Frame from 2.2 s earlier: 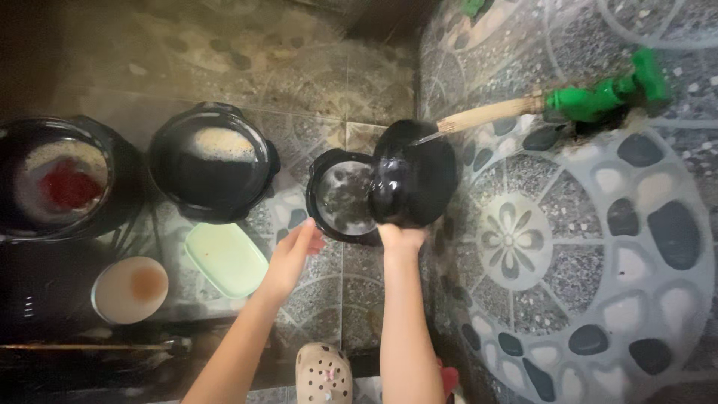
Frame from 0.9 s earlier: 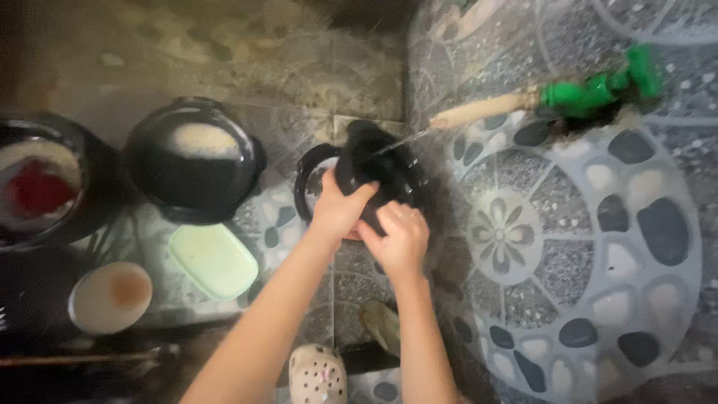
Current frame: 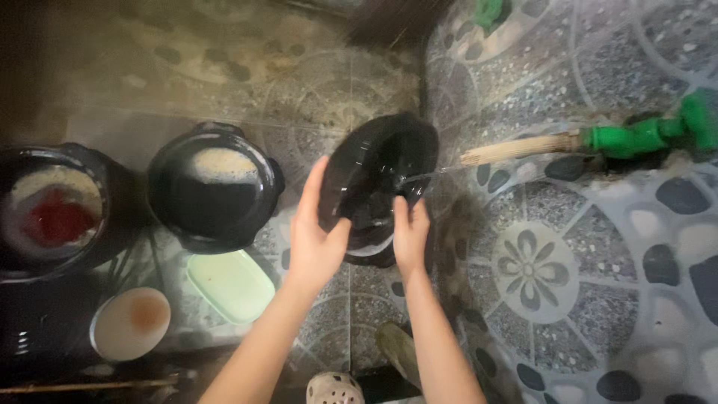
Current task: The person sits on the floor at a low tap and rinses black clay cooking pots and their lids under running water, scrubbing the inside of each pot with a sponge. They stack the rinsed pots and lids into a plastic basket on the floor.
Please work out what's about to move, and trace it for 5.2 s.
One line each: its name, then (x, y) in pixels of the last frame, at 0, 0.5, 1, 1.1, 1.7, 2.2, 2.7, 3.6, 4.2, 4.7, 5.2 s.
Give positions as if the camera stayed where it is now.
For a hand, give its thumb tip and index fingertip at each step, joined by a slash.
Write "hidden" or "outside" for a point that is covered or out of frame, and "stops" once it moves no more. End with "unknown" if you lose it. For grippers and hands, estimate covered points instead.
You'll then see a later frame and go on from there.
shallow black clay pot lid: (378, 180) (386, 202) (385, 236) (384, 234) (382, 212) (394, 187) (387, 161) (363, 181) (348, 227) (284, 221) (5, 367)
left hand: (340, 220)/(324, 157) (353, 222)/(331, 173) (364, 238)/(347, 192) (360, 234)/(343, 191) (337, 204)/(337, 205) (355, 204)/(354, 196) (346, 202)/(332, 175) (343, 223)/(321, 205) (316, 256)/(322, 256) (271, 230)/(303, 220) outside
right hand: (393, 202)/(403, 187) (413, 223)/(411, 217) (399, 189)/(417, 181) (401, 187)/(415, 179) (432, 211)/(422, 204) (451, 197)/(434, 188) (390, 187)/(402, 174) (380, 201)/(383, 191) (388, 211)/(377, 208) (313, 248)/(284, 215) (107, 338)/outside

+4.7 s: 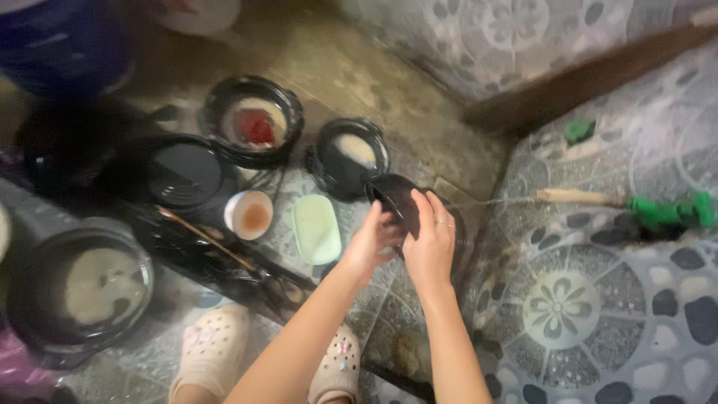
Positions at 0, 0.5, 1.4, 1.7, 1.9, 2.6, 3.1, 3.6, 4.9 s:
shallow black clay pot lid: (398, 205) (244, 194) hidden hidden hidden outside outside outside outside
left hand: (383, 210)/(398, 219) (239, 189)/(231, 135) outside unknown
right hand: (413, 228)/(415, 192) (322, 192)/(281, 158) unknown

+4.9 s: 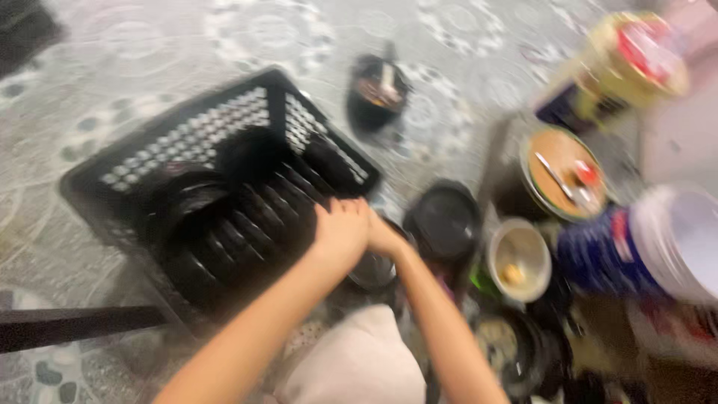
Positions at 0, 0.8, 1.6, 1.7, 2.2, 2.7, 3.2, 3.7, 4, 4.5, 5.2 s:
left hand: (358, 230)/(356, 203) outside outside outside outside outside outside outside outside outside outside
right hand: (342, 227)/(339, 204) outside outside outside outside outside outside outside outside outside outside

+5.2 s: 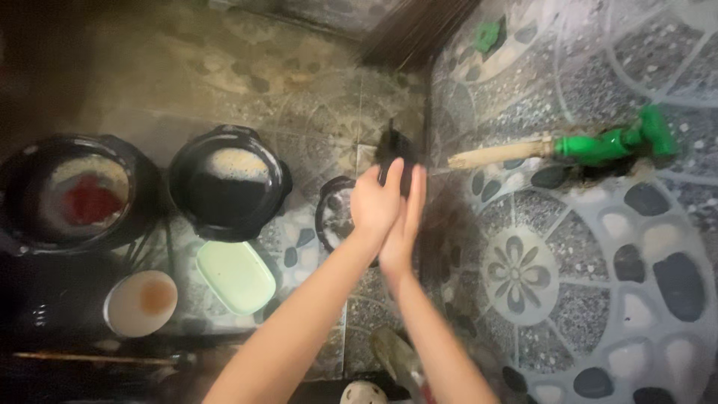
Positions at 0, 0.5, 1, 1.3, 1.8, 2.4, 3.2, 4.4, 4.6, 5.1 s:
shallow black clay pot lid: (395, 168) (404, 205) (382, 206) (386, 198) (392, 193) (405, 175) (388, 186) (398, 232) (379, 235) (369, 199)
left hand: (400, 162)/(385, 175) (410, 186)/(392, 205) (340, 162)/(350, 173) (331, 174)/(345, 184) (361, 169)/(365, 171) (387, 202)/(380, 146) (366, 193)/(354, 150) (348, 231)/(333, 238) (339, 221)/(324, 223) (326, 198)/(304, 204)
right hand: (399, 201)/(417, 177) (433, 173)/(420, 158) (437, 193)/(416, 186) (455, 193)/(435, 198) (374, 224)/(398, 217) (398, 226)/(391, 203) (422, 215)/(423, 216) (450, 219)/(433, 216) (431, 231)/(411, 233) (418, 197)/(403, 191)

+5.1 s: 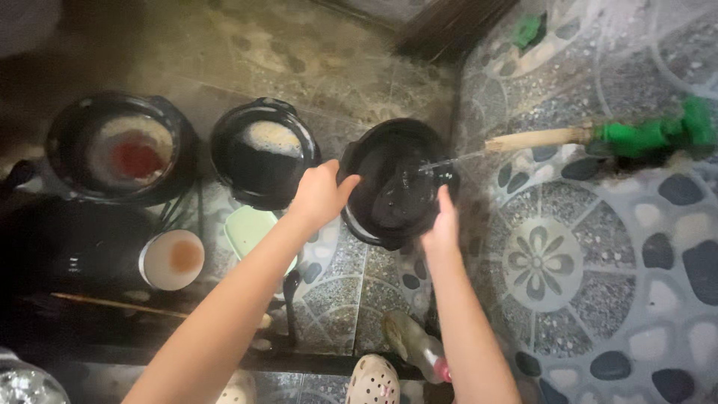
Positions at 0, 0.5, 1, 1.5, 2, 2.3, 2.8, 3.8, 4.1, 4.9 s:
shallow black clay pot lid: (397, 183) (399, 176) (342, 166) (270, 144) (76, 254) outside hidden hidden hidden outside
left hand: (356, 178)/(335, 182) (346, 185)/(336, 187) (325, 171)/(328, 170) (242, 160)/(238, 166) outside/(8, 286) outside outside outside outside outside
right hand: (443, 187)/(428, 181) (451, 179)/(456, 171) (366, 194)/(366, 171) (290, 158)/(287, 122) (128, 192)/(118, 154) outside unknown

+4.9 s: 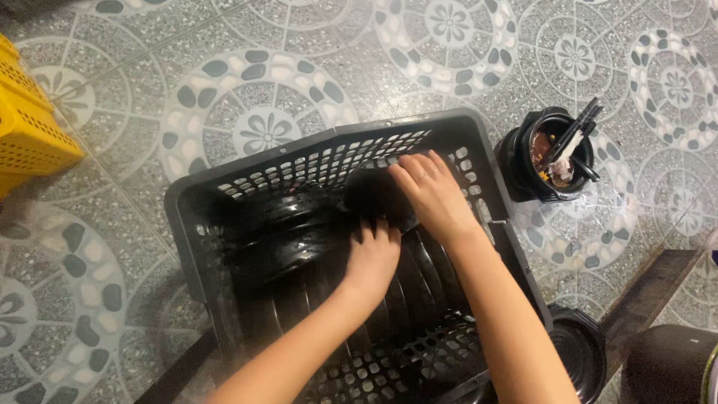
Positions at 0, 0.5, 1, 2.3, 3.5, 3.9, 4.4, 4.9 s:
left hand: (386, 246)/(386, 233) (380, 238)/(367, 190) (384, 255)/(368, 192) outside outside outside outside outside
right hand: (408, 186)/(394, 164) (393, 196)/(380, 174) (388, 219)/(379, 176) outside outside outside outside outside

